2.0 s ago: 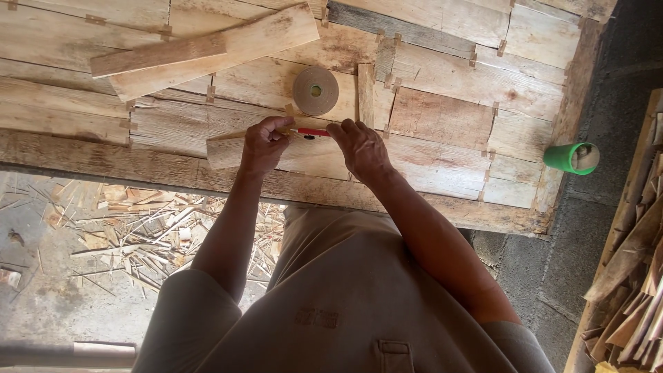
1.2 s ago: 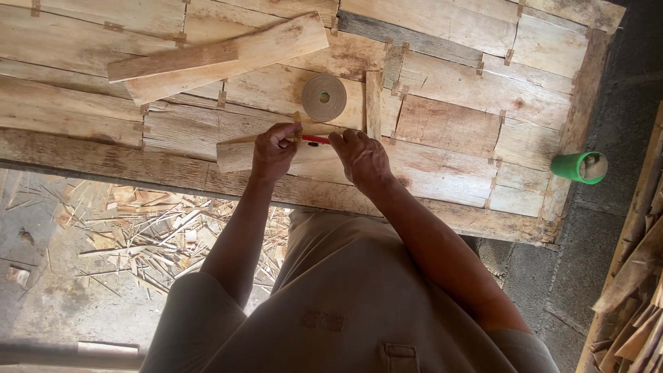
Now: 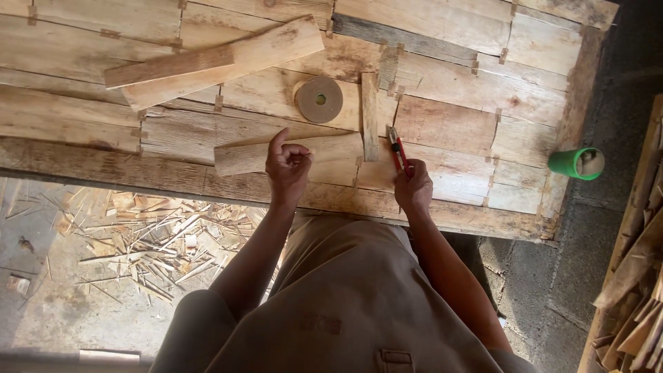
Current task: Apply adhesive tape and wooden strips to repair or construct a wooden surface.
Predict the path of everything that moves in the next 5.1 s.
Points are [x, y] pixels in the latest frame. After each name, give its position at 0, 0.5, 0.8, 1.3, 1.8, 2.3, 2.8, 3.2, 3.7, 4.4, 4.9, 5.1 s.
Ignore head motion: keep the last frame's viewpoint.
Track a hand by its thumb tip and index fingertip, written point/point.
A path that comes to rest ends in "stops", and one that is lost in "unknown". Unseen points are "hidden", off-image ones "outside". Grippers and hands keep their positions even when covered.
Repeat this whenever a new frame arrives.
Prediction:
red utility knife: [400, 153] [393, 140] [381, 146] stops
small piece of brown tape: [309, 155] [401, 157] [457, 161] [540, 167] [585, 157] [576, 151] [574, 150] [590, 146] [587, 148] [571, 144] [570, 137] [554, 130]
left hand: [311, 154]/[289, 130] [394, 156]/[395, 129] [459, 161]/[471, 132] [538, 163]/[558, 137] [548, 155]/[554, 140] [578, 146]/[554, 134] [576, 142]/[558, 131] [587, 139]/[593, 122] [583, 144]/[588, 126] [573, 142]/[573, 126] [563, 135]/[560, 122] [547, 129]/[540, 116]
right hand: [402, 172]/[407, 164] [411, 157]/[407, 149] [455, 165]/[455, 161] [537, 171]/[537, 170] [590, 158]/[604, 160] [580, 153]/[593, 151] [581, 161]/[596, 154] [593, 151]/[611, 146] [590, 150]/[606, 146] [576, 143]/[581, 148] [604, 139]/[602, 141] [567, 124]/[574, 123]

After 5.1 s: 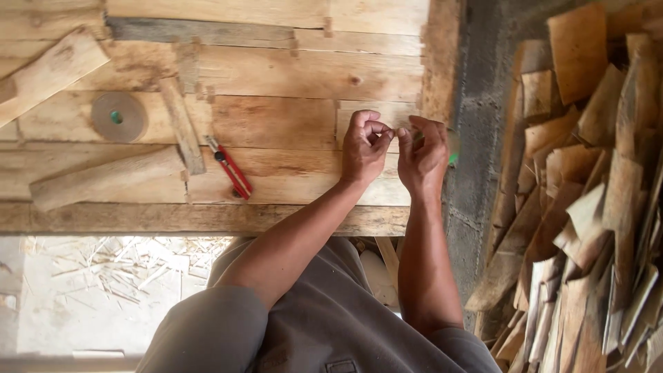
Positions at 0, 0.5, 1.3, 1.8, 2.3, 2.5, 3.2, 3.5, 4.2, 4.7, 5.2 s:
red utility knife: [230, 168] [230, 168] [230, 168] [230, 168] [230, 168] [230, 168] [230, 168] [230, 168] [228, 172] [221, 182] [220, 188]
small piece of brown tape: [395, 133] [309, 108] [286, 42] [283, 39] [286, 38] [288, 41] [289, 39] [289, 42] [277, 43] stops
left hand: [392, 130]/[378, 116] [309, 107]/[294, 99] [278, 119]/[267, 97] [300, 94]/[286, 54] [305, 93]/[292, 55] [303, 92]/[290, 54] [286, 78]/[286, 54] [282, 82]/[289, 65] [230, 180]/[226, 175] [170, 236]/[129, 241] [247, 267]/[255, 258]
right hand: [402, 126]/[415, 122] [317, 103]/[318, 105] [292, 39]/[295, 39] [288, 36]/[291, 34] [295, 22]/[294, 22] [287, 42]/[301, 27] [287, 39]/[304, 24] [292, 40]/[305, 25] [294, 49]/[291, 29] [246, 172]/[245, 157] [222, 207]/[220, 187]

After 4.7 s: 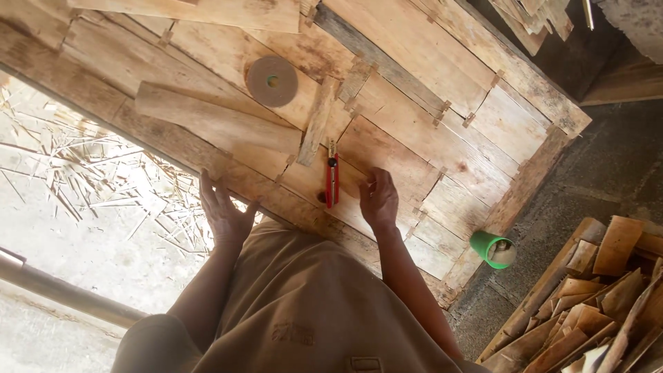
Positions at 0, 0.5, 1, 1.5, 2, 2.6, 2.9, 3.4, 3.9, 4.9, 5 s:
red utility knife: [331, 176] [325, 178] [333, 170] [337, 176] [341, 175] [343, 170] [355, 170] [338, 149] [332, 152] [318, 142] [323, 142]
left hand: [259, 194]/[224, 177] [253, 249]/[260, 243] [228, 232]/[242, 247] [233, 93]/[239, 86] [241, 61]/[242, 56] [242, 48]/[243, 51] [231, 60]/[226, 61] [224, 73]/[230, 68] [246, 72]/[248, 72] [249, 147]/[260, 135] [256, 138]/[265, 129]
right hand: [360, 181]/[370, 171] [319, 197]/[333, 181] [329, 191]/[341, 181] [331, 197]/[340, 190] [331, 195]/[341, 187] [333, 191]/[342, 184] [346, 187]/[352, 186] [325, 168]/[330, 163] [318, 169]/[322, 165] [299, 156]/[303, 151] [303, 156]/[307, 150]

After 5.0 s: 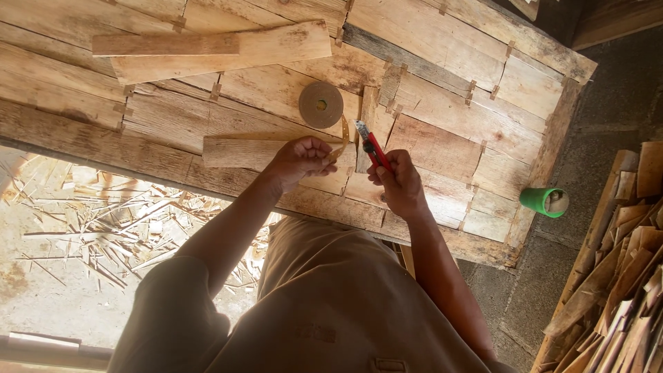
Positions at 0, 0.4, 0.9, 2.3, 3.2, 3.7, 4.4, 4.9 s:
red utility knife: [374, 149] [382, 160] [368, 158] [392, 176] [378, 159] stops
small piece of brown tape: hidden hidden hidden [307, 164] [448, 189] [522, 206] [548, 195] [553, 186]
left hand: [327, 162]/[330, 152] [343, 148]/[349, 130] [342, 151]/[348, 133] [310, 166]/[299, 151] [446, 189]/[457, 166] [522, 201]/[540, 184] [543, 189]/[555, 172] [547, 185]/[533, 169]
right hand: [381, 166]/[383, 161] [398, 169]/[403, 166] [389, 167]/[391, 165] [405, 186]/[409, 179] [448, 192]/[448, 186] [521, 211]/[521, 209] [554, 201]/[552, 200] [548, 191]/[556, 189]

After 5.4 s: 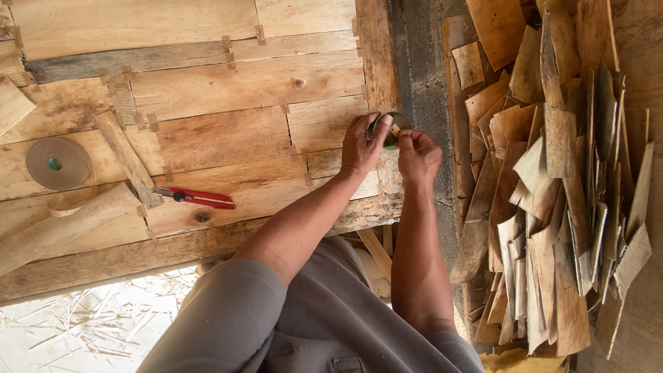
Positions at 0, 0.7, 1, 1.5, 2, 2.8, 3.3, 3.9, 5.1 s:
small piece of brown tape: [396, 131] [402, 132] [400, 134] [398, 136] [391, 132] [376, 134] [255, 152] [120, 100] [134, 71]
left hand: [386, 122]/[381, 119] [395, 123]/[380, 119] [390, 125]/[383, 114] [393, 133]/[383, 111] [389, 130]/[374, 115] [373, 135]/[360, 120] [256, 152]/[241, 142] [76, 243]/[64, 236] [56, 274]/[38, 272]
right hand: [404, 138]/[399, 138] [412, 141]/[405, 140] [412, 134]/[403, 138] [414, 133]/[406, 134] [399, 127]/[410, 124] [379, 132]/[387, 127] [258, 151]/[261, 152] [116, 92]/[123, 96] [130, 65]/[132, 62]

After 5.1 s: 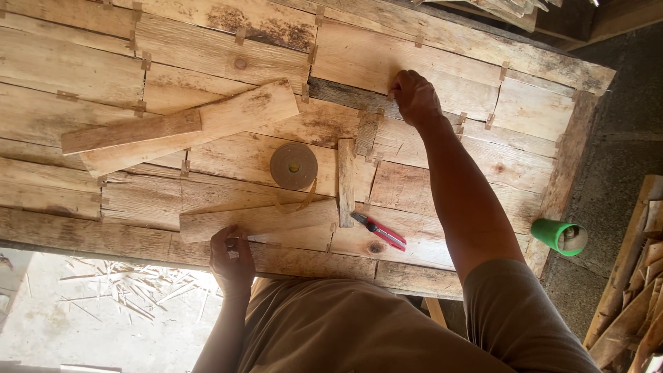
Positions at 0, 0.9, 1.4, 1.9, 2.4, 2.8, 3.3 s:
left hand: [243, 234]/[233, 227] [246, 233]/[236, 227] [246, 234]/[237, 227] [246, 233]/[236, 227] [244, 234]/[235, 227] [244, 233]/[234, 227] [231, 253]/[222, 249]
right hand: [393, 90]/[396, 89] [395, 91]/[409, 87] [390, 104]/[406, 91] [394, 93]/[410, 93] [389, 103]/[410, 95] [391, 106]/[411, 93] [397, 96]/[418, 90]

